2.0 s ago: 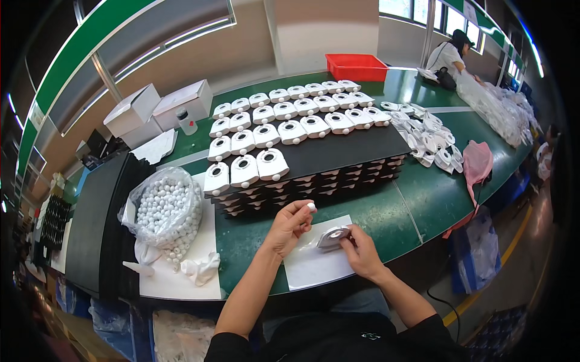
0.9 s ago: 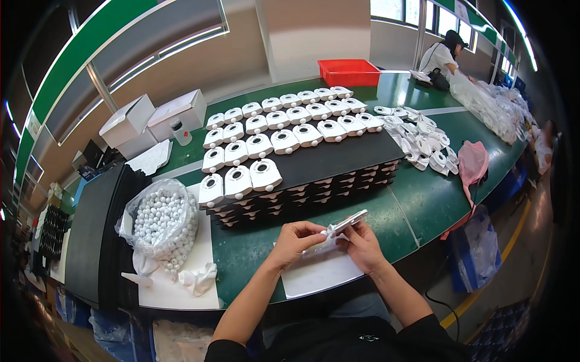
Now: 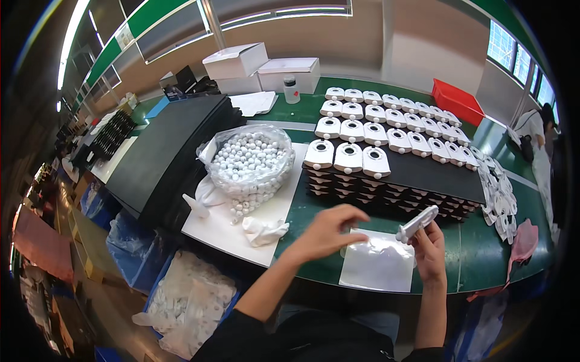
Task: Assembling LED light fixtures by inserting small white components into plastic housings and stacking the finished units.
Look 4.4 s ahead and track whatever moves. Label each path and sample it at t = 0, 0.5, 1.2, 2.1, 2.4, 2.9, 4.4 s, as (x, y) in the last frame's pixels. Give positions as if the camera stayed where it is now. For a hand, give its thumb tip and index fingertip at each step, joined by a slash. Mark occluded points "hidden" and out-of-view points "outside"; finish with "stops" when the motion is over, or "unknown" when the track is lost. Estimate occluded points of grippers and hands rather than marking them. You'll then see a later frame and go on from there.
white plastic housing: (418, 223) (345, 220) (359, 222) (402, 166) stops
crumpled white cloth: (265, 232) (293, 234) (295, 237) (279, 229) (273, 226) stops
small white ball: (400, 237) (340, 236) (358, 249) (403, 180) stops
left hand: (361, 242)/(361, 223) (297, 231)/(295, 229) (293, 231)/(291, 227) (268, 210)/(266, 214) (276, 219)/(269, 216) (240, 153)/(237, 142) (217, 137)/(223, 133)
right hand: (418, 229)/(415, 221) (359, 221)/(359, 207) (377, 224)/(372, 199) (443, 170)/(444, 161) (502, 203)/(512, 197) (494, 222)/(500, 224) (454, 238)/(454, 226)

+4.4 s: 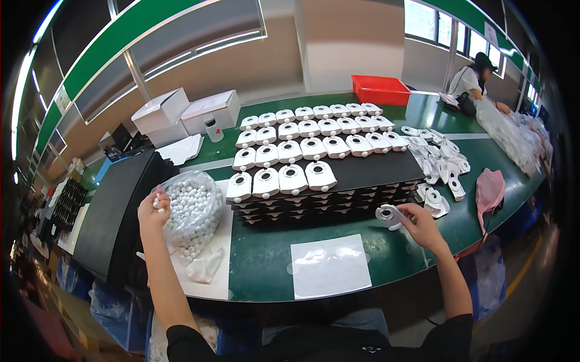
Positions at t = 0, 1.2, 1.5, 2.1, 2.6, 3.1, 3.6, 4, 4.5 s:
white plastic housing: (390, 215) (342, 254) (335, 261) (364, 233) (363, 234) (356, 235) (355, 173) (348, 172) (348, 172)
handful of small white balls: (159, 204) (307, 250) (307, 250) (321, 238) (319, 241) (320, 244) (306, 241) (306, 247) (307, 247)
small white ball: hidden (326, 225) (326, 225) (336, 235) (338, 240) (337, 248) (356, 194) (353, 185) (353, 185)
left hand: (155, 192)/(159, 187) (323, 228)/(324, 225) (323, 228)/(328, 220) (335, 240)/(336, 232) (337, 242)/(334, 240) (337, 252)/(329, 251) (313, 216)/(316, 230) (317, 236)/(319, 227) (317, 221)/(325, 226)
right hand: (403, 222)/(399, 210) (350, 259)/(350, 254) (348, 261)/(346, 255) (364, 237)/(360, 231) (363, 236)/(359, 234) (355, 240)/(352, 236) (366, 175)/(368, 163) (367, 163)/(367, 150) (434, 222)/(440, 210)

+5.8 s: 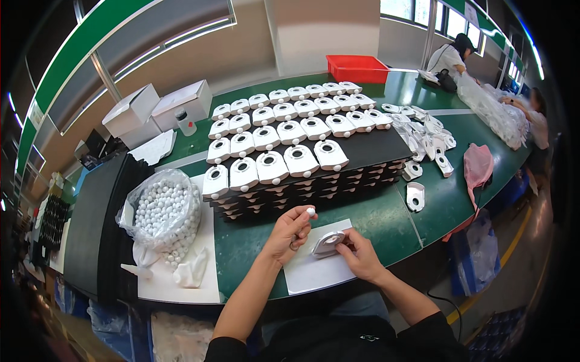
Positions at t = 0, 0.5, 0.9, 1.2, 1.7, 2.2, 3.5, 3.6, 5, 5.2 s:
white plastic housing: (329, 243) (326, 249) (354, 222) (355, 219) (352, 219) (340, 217) (354, 150) stops
white plastic housing: (415, 196) (415, 196) (415, 196) (415, 196) (415, 196) (415, 196) (414, 200) (409, 207) (331, 246) (324, 250)
handful of small white balls: (295, 240) (296, 241) (302, 226) (307, 230) (305, 230) (301, 229) (294, 239) stops
small white ball: (311, 212) (314, 213) (320, 221) (327, 224) (329, 228) (318, 234) (363, 162) stops
left hand: (307, 213)/(313, 210) (312, 217)/(316, 205) (319, 225)/(319, 218) (327, 230)/(329, 219) (327, 234)/(326, 227) (331, 241)/(321, 223) (306, 213)/(312, 217) (306, 213)/(313, 213) (309, 216)/(314, 207) (310, 215)/(316, 207)
right hand: (339, 247)/(339, 241) (339, 248)/(338, 242) (352, 227)/(349, 219) (355, 222)/(349, 216) (352, 222)/(349, 215) (347, 221)/(343, 211) (420, 214)/(413, 202) (414, 222)/(409, 212) (341, 247)/(340, 240) (338, 249)/(336, 243)

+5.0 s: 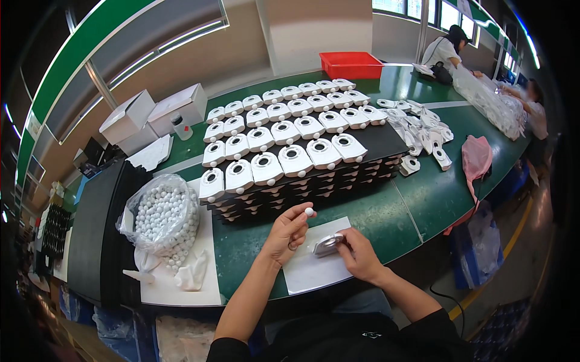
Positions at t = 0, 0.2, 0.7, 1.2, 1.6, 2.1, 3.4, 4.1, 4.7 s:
white plastic housing: (329, 244) (323, 249) (353, 219) (350, 218) (343, 218) (383, 134) (371, 142) stops
white plastic housing: (410, 165) (410, 165) (410, 165) (410, 165) (410, 165) hidden (413, 204) (325, 243) (323, 250)
handful of small white balls: (293, 241) (293, 242) (300, 236) (307, 230) (300, 231) (288, 238) (290, 239) stops
small white ball: (309, 212) (309, 212) (324, 224) (325, 227) (321, 231) (388, 155) (381, 153) stops
left hand: (306, 215)/(311, 206) (307, 215)/(313, 206) (324, 229)/(325, 220) (325, 235)/(326, 224) (329, 237)/(320, 214) (304, 214)/(304, 207) (300, 210)/(307, 204) (304, 214)/(308, 208) (307, 215)/(311, 205)
right hand: (340, 245)/(338, 239) (336, 247)/(334, 241) (355, 222)/(349, 217) (353, 222)/(347, 215) (349, 224)/(344, 215) (392, 134)/(392, 125) (420, 212)/(424, 210) (338, 246)/(337, 241) (337, 247)/(335, 240)

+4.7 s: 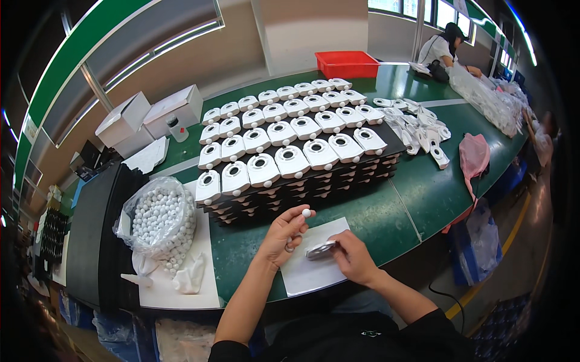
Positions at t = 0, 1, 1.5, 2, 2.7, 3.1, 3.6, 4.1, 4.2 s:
white plastic housing: (322, 251) (348, 222) (347, 220) (388, 137) stops
black divider sheet: (93, 232) (93, 232) (93, 232) (93, 232) (93, 232) (93, 232) (93, 234) (83, 170) (109, 132)
small white ball: (306, 213) (326, 233) (328, 239) (397, 148) hidden hidden hidden hidden hidden
left hand: (304, 216)/(308, 206) (328, 238)/(326, 229) (332, 248)/(328, 223) (297, 209)/(309, 214) (233, 196)/(247, 204) (160, 187)/(160, 189) (114, 228)/(98, 233) (76, 201)/(76, 195) (103, 181)/(102, 157)
right hand: (336, 247)/(334, 241) (349, 226)/(346, 219) (362, 214)/(359, 202) (395, 127)/(395, 127) (406, 170)/(406, 165) (403, 168)/(404, 163) (401, 171)/(402, 163) (399, 176)/(401, 168) (398, 176)/(401, 168)

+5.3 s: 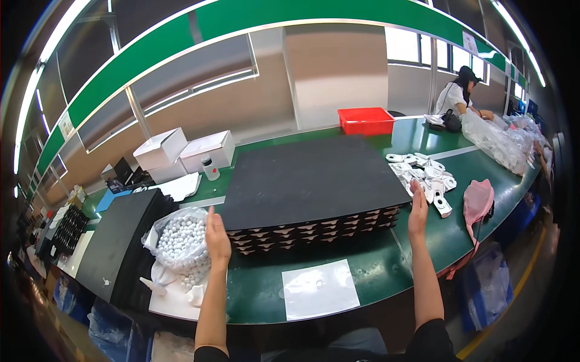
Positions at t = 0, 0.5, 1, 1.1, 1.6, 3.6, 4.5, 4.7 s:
white plastic housing: (442, 205) (442, 205) (442, 205) (442, 205) (440, 198) (422, 224) (430, 223) (430, 224)
left hand: (215, 215)/(212, 207) (210, 220)/(221, 211) (209, 219)/(220, 211) (207, 219)/(219, 211) (272, 252)/(282, 241) (139, 289)/(120, 276) (205, 221)/(200, 218) (192, 216)/(187, 216)
right hand: (420, 192)/(415, 183) (408, 181)/(400, 178) (407, 180)/(399, 178) (405, 181)/(398, 178) (428, 202)/(438, 192) (431, 225)/(435, 222) (439, 226)/(442, 222) (440, 225)/(443, 219)

